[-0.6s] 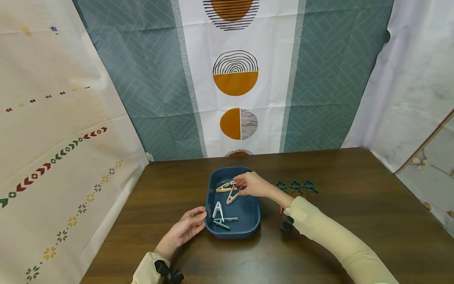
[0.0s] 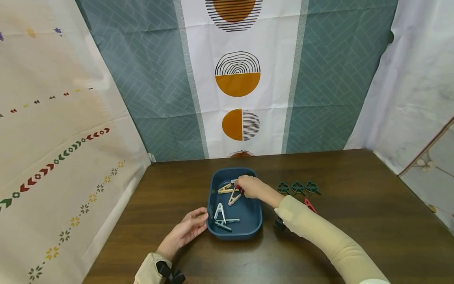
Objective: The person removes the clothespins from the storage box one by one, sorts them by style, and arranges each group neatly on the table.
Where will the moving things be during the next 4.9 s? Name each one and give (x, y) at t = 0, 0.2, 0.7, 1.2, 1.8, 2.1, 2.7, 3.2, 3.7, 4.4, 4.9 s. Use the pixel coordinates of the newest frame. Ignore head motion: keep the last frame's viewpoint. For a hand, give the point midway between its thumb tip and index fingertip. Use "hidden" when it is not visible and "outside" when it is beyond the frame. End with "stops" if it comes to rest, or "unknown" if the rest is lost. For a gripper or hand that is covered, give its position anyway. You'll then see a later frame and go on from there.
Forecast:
red clothespin: (240, 190) (239, 192) (236, 196) (232, 200) (232, 201) (233, 199) (235, 193) (239, 193) (247, 193) (259, 192) (270, 192)
right hand: (238, 190) (239, 192) (232, 198) (228, 203) (228, 201) (228, 202) (230, 194) (236, 194) (243, 194) (256, 192) (267, 193)

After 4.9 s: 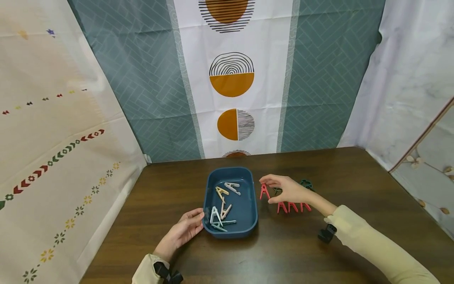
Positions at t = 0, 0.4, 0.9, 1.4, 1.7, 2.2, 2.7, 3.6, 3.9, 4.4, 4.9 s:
red clothespin: (265, 191) (276, 192) (288, 194) (299, 196) (305, 197) (314, 199) stops
right hand: (262, 191) (274, 192) (286, 193) (298, 194) (303, 195) (312, 199) (313, 202) (310, 198) (305, 193) (291, 189) (275, 190)

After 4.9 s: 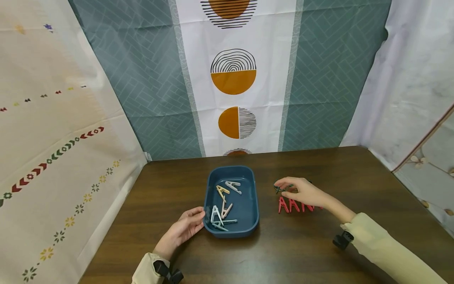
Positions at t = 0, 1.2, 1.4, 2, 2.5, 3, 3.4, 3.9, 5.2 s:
white clothespin: (216, 214) (216, 214) (216, 214) (216, 214) (216, 214) (215, 214) (216, 215) (215, 213) (232, 201)
right hand: (277, 189) (240, 193) (235, 196) (222, 206) (215, 212) (214, 216) (214, 216) (214, 214) (231, 201)

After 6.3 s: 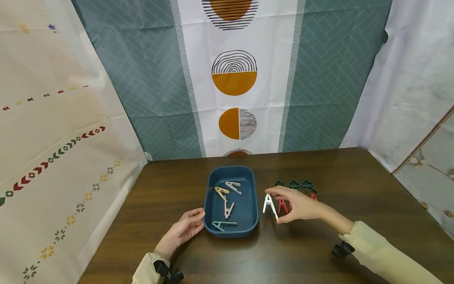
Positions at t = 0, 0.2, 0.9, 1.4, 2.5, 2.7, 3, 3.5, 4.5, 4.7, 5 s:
white clothespin: (269, 204) (275, 207) (288, 230) (288, 235) stops
mint green clothespin: (221, 226) (221, 226) (221, 226) (221, 226) (221, 226) (221, 226) (221, 226) (221, 226) (221, 225) (222, 222) (224, 216)
right hand: (269, 206) (275, 209) (287, 229) (283, 229) (237, 209) (231, 215) (221, 223) (218, 227) (218, 228) (218, 225) (220, 219)

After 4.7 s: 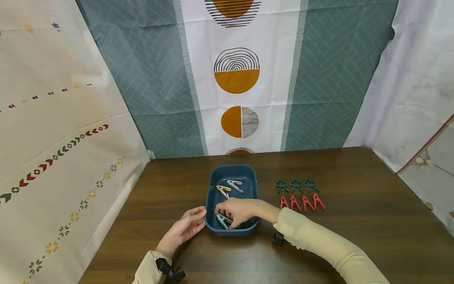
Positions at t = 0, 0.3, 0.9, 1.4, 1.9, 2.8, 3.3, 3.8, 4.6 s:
mint green clothespin: (224, 220) (226, 214) (239, 205) (254, 202) (272, 205) (305, 223) (305, 228) stops
right hand: (220, 223) (221, 217) (234, 207) (248, 205) (266, 208) (298, 225) (298, 229) (285, 213) (252, 201)

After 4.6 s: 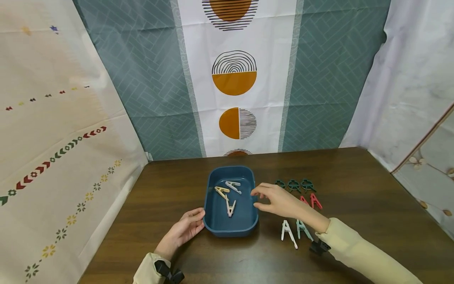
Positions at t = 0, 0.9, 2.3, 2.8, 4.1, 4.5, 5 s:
pale pink clothespin: (231, 209) (231, 209) (221, 211) (222, 211) (249, 192) (261, 195) (280, 199)
right hand: (251, 202) (228, 205) (223, 210) (223, 212) (251, 198) (263, 201) (282, 205)

